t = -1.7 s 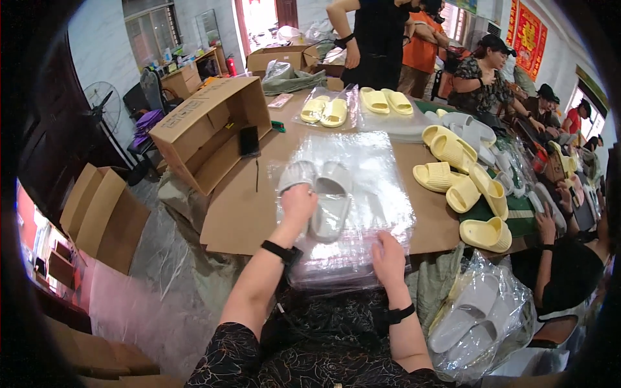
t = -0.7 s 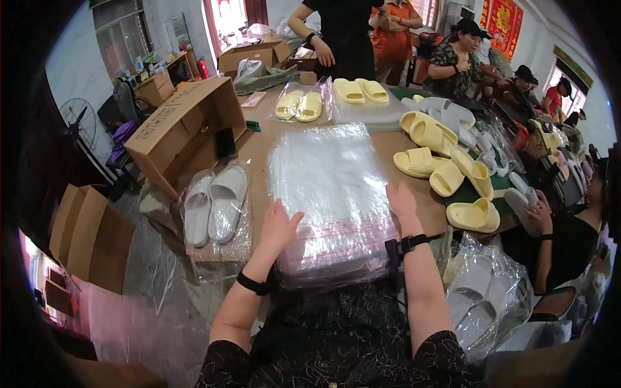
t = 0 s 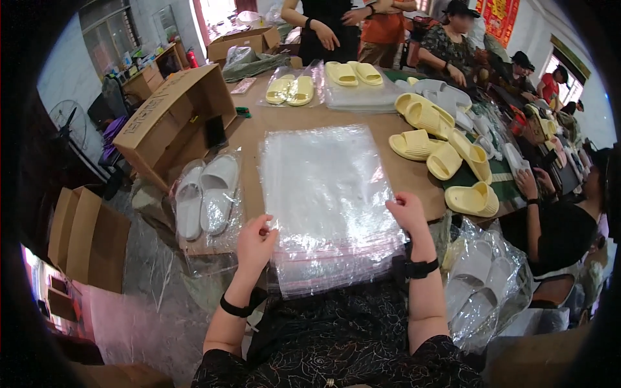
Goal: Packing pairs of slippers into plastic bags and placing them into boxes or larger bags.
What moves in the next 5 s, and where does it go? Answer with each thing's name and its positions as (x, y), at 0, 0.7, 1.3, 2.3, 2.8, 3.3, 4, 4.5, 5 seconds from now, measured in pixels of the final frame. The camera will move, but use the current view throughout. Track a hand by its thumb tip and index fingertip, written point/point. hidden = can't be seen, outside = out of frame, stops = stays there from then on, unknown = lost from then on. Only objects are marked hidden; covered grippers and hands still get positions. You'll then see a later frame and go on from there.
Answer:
pair of yellow slippers: (472, 179) (473, 178) (434, 132) (309, 196) (397, 195) (407, 237) (357, 268) (363, 261) (330, 225)
left hand: (272, 233)/(267, 220) (306, 249)/(301, 225) (304, 249)/(297, 227) (307, 249)/(299, 220) (314, 243)/(301, 218) (306, 231)/(310, 225) (312, 220)/(308, 214) (313, 219)/(317, 214) (334, 241)/(342, 235)
right hand: (382, 202)/(388, 201) (487, 202)/(496, 200) (463, 116)/(460, 104) (309, 194)/(326, 187) (404, 196)/(399, 198) (411, 240)/(406, 233) (365, 270)/(376, 270) (364, 264)/(378, 271) (335, 222)/(347, 225)

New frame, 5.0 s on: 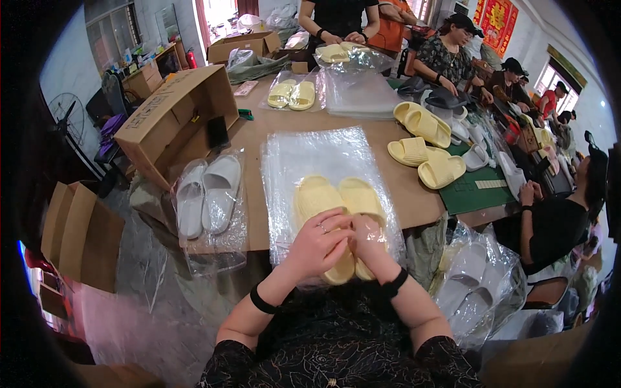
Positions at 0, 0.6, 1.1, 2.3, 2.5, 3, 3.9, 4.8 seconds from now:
pair of yellow slippers: (338, 225) (325, 193) (331, 191) (199, 179) (201, 173) (200, 179) stops
clear plastic bag: (330, 199) (326, 202) (332, 197) (203, 190) (206, 186) (205, 195) stops
pair of grey slippers: hidden hidden hidden hidden hidden (459, 180) (448, 136) (347, 183)
left hand: (343, 240)/(351, 234) (314, 216)/(303, 211) (337, 184)/(319, 186) (216, 190)/(195, 172) (232, 200)/(212, 179) (319, 249)/(315, 222) (323, 252)/(317, 226) (325, 252)/(319, 226)
right hand: (341, 223)/(351, 227) (338, 275)/(334, 258) (358, 226)/(370, 214) (386, 210)/(394, 198) (423, 170)/(436, 162) (403, 179)/(407, 174) (482, 134)/(488, 124) (366, 165)/(362, 148)

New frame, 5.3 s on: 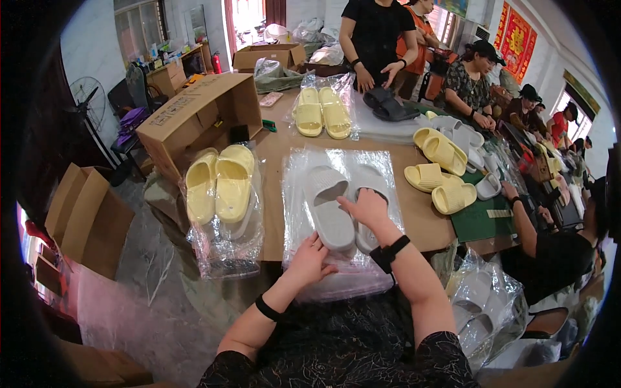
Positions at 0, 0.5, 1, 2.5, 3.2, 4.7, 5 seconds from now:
pair of grey slippers: (345, 206) (389, 211) (423, 262) (426, 269) (386, 285) (369, 264) (369, 263)
clear plastic bag: (338, 215) (338, 215) (340, 217) (339, 216) (356, 212) (367, 218) (378, 224)
left hand: (334, 268)/(331, 240) (333, 266)/(334, 243) (338, 246)/(333, 244) (342, 234)/(343, 235) (351, 250)/(361, 244) (367, 285)/(382, 270) (365, 279)/(379, 269)
right hand: (339, 201)/(361, 196) (399, 208)/(401, 213) (434, 264)/(432, 271) (433, 286)/(433, 272) (384, 293)/(394, 295) (373, 271)/(376, 268) (368, 263)/(375, 260)

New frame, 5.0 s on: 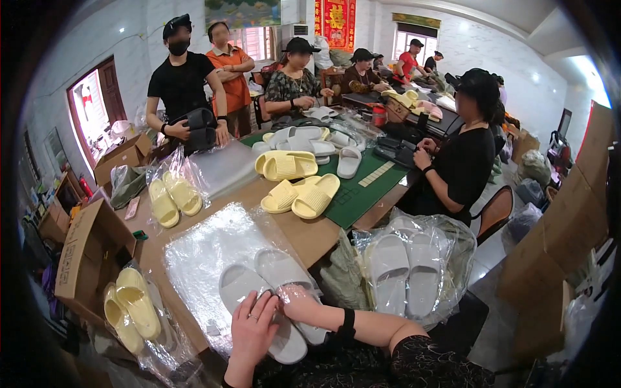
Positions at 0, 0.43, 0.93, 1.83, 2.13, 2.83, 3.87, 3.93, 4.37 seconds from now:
pair of yellow slippers: (132, 308) (132, 308) (132, 308) (132, 308) (132, 308) (132, 308) (125, 322) (126, 324) (131, 321)
clear plastic bag: (143, 322) (143, 322) (143, 322) (143, 322) (143, 322) hidden (125, 327) (126, 330) (130, 325)
pair of grey slippers: (273, 303) (258, 292) (237, 267) (229, 275) (230, 267) (131, 275) (151, 316) (150, 318) (160, 310)
clear plastic bag: (238, 276) (239, 276) (239, 280) (232, 282) (232, 274) (135, 284) (154, 319) (152, 321) (164, 312)
left hand: (272, 319)/(275, 305) (273, 309)/(278, 300) (261, 327)/(264, 318) (240, 266)/(223, 275) (230, 260)/(226, 263) (111, 264)/(110, 271) (141, 343)/(150, 346) (142, 344)/(151, 343) (158, 343)/(165, 340)
right hand: (275, 302)/(279, 296) (258, 296)/(261, 293) (230, 265)/(234, 262) (261, 272)/(262, 265) (269, 267)/(267, 262) (266, 271)/(268, 266) (164, 322)/(173, 318) (164, 322)/(171, 316) (173, 312)/(181, 304)

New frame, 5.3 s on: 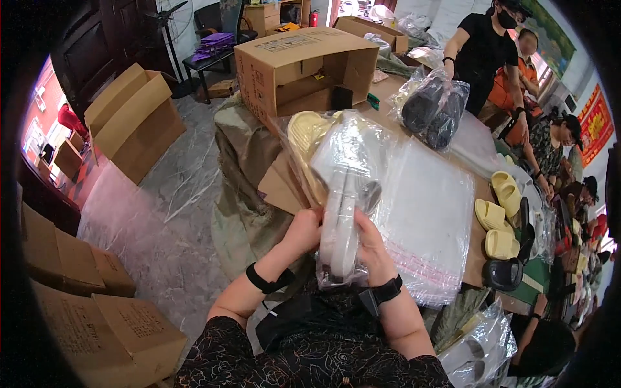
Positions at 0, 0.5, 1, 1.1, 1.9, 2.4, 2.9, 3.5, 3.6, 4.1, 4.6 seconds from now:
bagged pair of grey slippers: hidden hidden (319, 179) (334, 181) (259, 203) (201, 221) (198, 213) (203, 217) (203, 223) hidden hidden
pair of yellow slippers: (309, 150) (309, 165) (351, 162) (371, 168) (195, 153) (204, 198) (199, 189) (198, 190) hidden hidden hidden
clear plastic bag: (307, 155) (308, 170) (352, 165) (373, 171) (195, 154) (203, 201) (198, 190) hidden hidden hidden hidden
pair of grey slippers: (347, 194) (361, 208) (403, 215) (420, 230) (263, 195) (252, 216) (234, 204) (237, 214) (238, 214) hidden hidden
clear plastic bag: (347, 197) (361, 211) (404, 217) (421, 232) (264, 199) (253, 224) (235, 208) (238, 217) (238, 217) hidden hidden
green woven sack: (243, 184) (243, 184) (243, 184) (243, 184) (225, 240) (215, 164) (208, 163) (212, 176) (204, 179) (203, 184) (230, 194)
left hand: (328, 219)/(326, 218) (335, 257)/(336, 252) (272, 219)/(261, 209) (285, 215)/(271, 205) (258, 281)/(227, 267) (212, 258)/(185, 256) (213, 265)/(179, 257) (182, 259)/(188, 258) (170, 261)/(177, 260) (183, 266)/(187, 255) (225, 262)/(216, 262)
right hand: (352, 208)/(335, 205) (364, 215)/(349, 216) (378, 223)/(369, 219) (381, 238)/(374, 235) (284, 210)/(273, 212) (253, 227)/(236, 234) (245, 202)/(220, 209) (246, 210)/(236, 218) (245, 212)/(236, 220) (242, 253)/(250, 244) (288, 276)/(281, 254)

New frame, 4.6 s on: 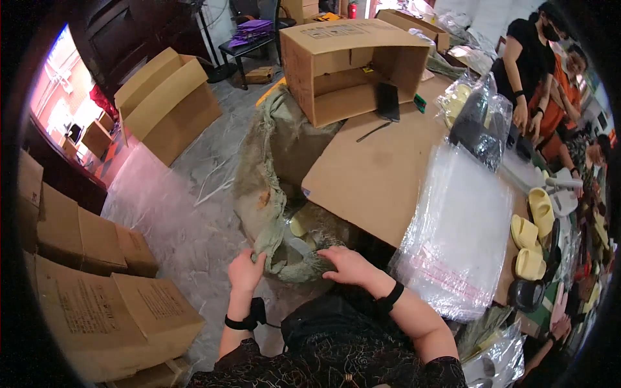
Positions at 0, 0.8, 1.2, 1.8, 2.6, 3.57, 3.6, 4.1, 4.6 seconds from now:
pair of black slippers: (536, 279) (536, 279) (532, 283) (554, 234) (466, 233) (477, 234) (483, 237) (496, 318) (492, 319)
green woven sack: (279, 189) (375, 207) stops
left hand: (263, 254)/(253, 252) (442, 272)/(458, 250) (434, 273)/(446, 249) (434, 272)/(446, 247) (426, 266)/(444, 248) (434, 272)/(443, 244) (435, 272)/(443, 244) (444, 274)/(451, 255) (446, 263)/(448, 253)
right hand: (327, 275)/(322, 252) (531, 270)/(536, 265) (535, 298)/(540, 300) (574, 247)/(587, 229) (501, 232)/(504, 217) (488, 233)/(490, 238) (495, 239)/(495, 243) (504, 322)/(506, 314) (501, 325)/(503, 316)

